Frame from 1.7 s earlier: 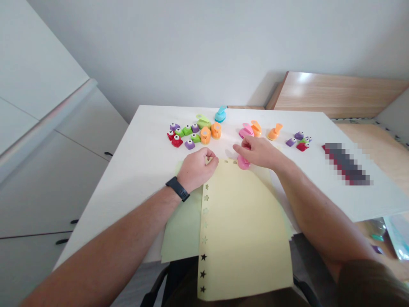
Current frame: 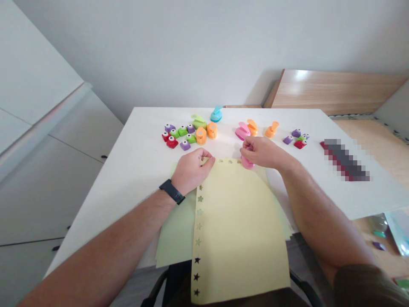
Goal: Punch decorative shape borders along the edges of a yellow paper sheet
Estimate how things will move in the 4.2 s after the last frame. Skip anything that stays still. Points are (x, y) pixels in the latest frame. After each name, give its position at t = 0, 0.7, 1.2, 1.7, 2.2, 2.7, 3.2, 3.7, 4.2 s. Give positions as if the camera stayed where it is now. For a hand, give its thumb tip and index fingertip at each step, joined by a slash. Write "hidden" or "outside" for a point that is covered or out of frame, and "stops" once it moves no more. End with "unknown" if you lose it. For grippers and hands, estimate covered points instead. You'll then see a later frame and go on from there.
right hand: (246, 151)/(248, 154) (242, 132)/(248, 143) (242, 137)/(241, 144) (241, 146)/(241, 146) (243, 147)/(242, 147) (243, 145)/(243, 147) (242, 145)/(243, 147) (242, 135)/(247, 152) (248, 140)/(253, 152)

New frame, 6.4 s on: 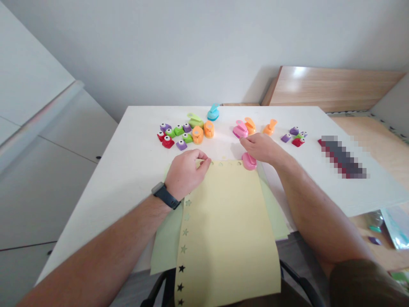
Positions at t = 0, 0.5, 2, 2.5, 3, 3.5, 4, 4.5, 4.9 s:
pink lever paper punch: (249, 161) (248, 161) (248, 161) (248, 162) (248, 162) (248, 162) (248, 160) (249, 161) (255, 154)
right hand: (244, 140)/(252, 151) (243, 139)/(249, 152) (246, 139)/(247, 148) (245, 146)/(245, 147) (246, 148)/(244, 147) (245, 148)/(245, 147) (243, 133)/(247, 148) (247, 152)/(249, 152) (258, 146)/(257, 148)

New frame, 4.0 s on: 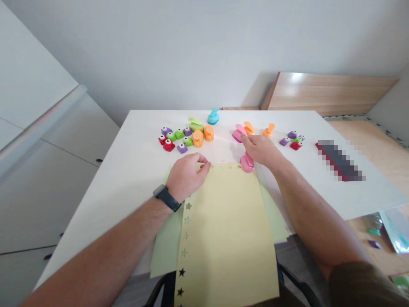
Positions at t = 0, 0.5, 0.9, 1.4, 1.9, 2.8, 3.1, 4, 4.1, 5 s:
yellow paper sheet: (228, 229) (227, 230) (227, 230) (227, 230) (228, 229) (248, 222) (249, 223) (246, 231) (246, 233) (246, 235)
pink lever paper punch: (247, 163) (249, 164) (254, 158) (254, 157) (253, 156) (248, 155) (248, 155) (247, 151) (247, 151) (238, 140)
left hand: (209, 163)/(206, 165) (209, 163)/(206, 165) (209, 164)/(206, 164) (208, 162)/(205, 164) (206, 160)/(204, 162) (211, 168)/(207, 170) (211, 169)/(207, 172) (212, 196)/(204, 198) (211, 201)/(202, 202) (207, 202)/(201, 203)
right hand: (243, 137)/(247, 152) (246, 156)/(248, 155) (257, 149)/(257, 151) (256, 147)/(258, 150) (256, 146)/(257, 150) (251, 143)/(254, 151) (248, 144)/(254, 151) (250, 138)/(255, 148) (248, 139)/(254, 147) (244, 137)/(247, 133)

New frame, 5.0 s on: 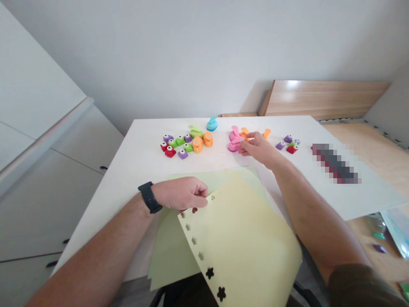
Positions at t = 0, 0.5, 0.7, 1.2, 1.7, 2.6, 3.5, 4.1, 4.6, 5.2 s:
right hand: (241, 142)/(244, 138) (224, 154)/(221, 157) (215, 159)/(212, 169) (249, 141)/(244, 149) (246, 147)/(238, 156) (252, 144)/(246, 154) (275, 130)/(265, 141) (276, 130)/(269, 144) (277, 128)/(264, 143) (282, 128)/(274, 143)

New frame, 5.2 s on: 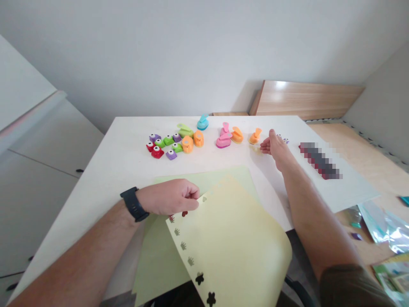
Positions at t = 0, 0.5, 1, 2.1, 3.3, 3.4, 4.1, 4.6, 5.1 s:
yellow paper sheet: (233, 239) (233, 238) (234, 238) (241, 222) (242, 226) (241, 225) stops
left hand: (196, 207)/(190, 208) (196, 207)/(191, 208) (196, 206)/(191, 208) (204, 179)/(199, 184) (207, 183)/(201, 187) (207, 185)/(200, 186) (206, 187)/(199, 187) stops
right hand: (273, 129)/(265, 143) (272, 126)/(259, 137) (273, 126)/(262, 140) (241, 165)/(245, 169) (219, 178)/(222, 183) (218, 178)/(221, 182) (228, 146)/(229, 142) (226, 141)/(225, 135) (227, 143)/(226, 135)

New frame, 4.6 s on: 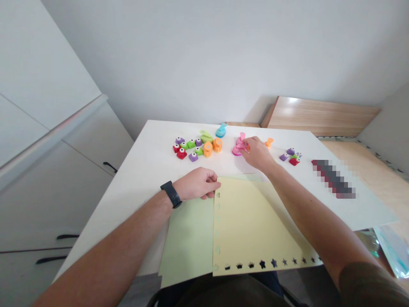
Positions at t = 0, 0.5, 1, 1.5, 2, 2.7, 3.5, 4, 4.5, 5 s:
pink lever paper punch: (238, 151) (237, 151) (235, 152) (234, 156) (231, 171) (232, 171) (233, 172) (233, 172) (237, 160) (245, 154)
right hand: (242, 148)/(242, 143) (243, 150)/(242, 144) (239, 152)/(241, 148) (237, 156)/(237, 150) (237, 171)/(232, 166) (240, 171)/(234, 166) (241, 172)/(235, 167) (241, 172)/(235, 167) (244, 160)/(241, 155) (248, 154)/(251, 151)

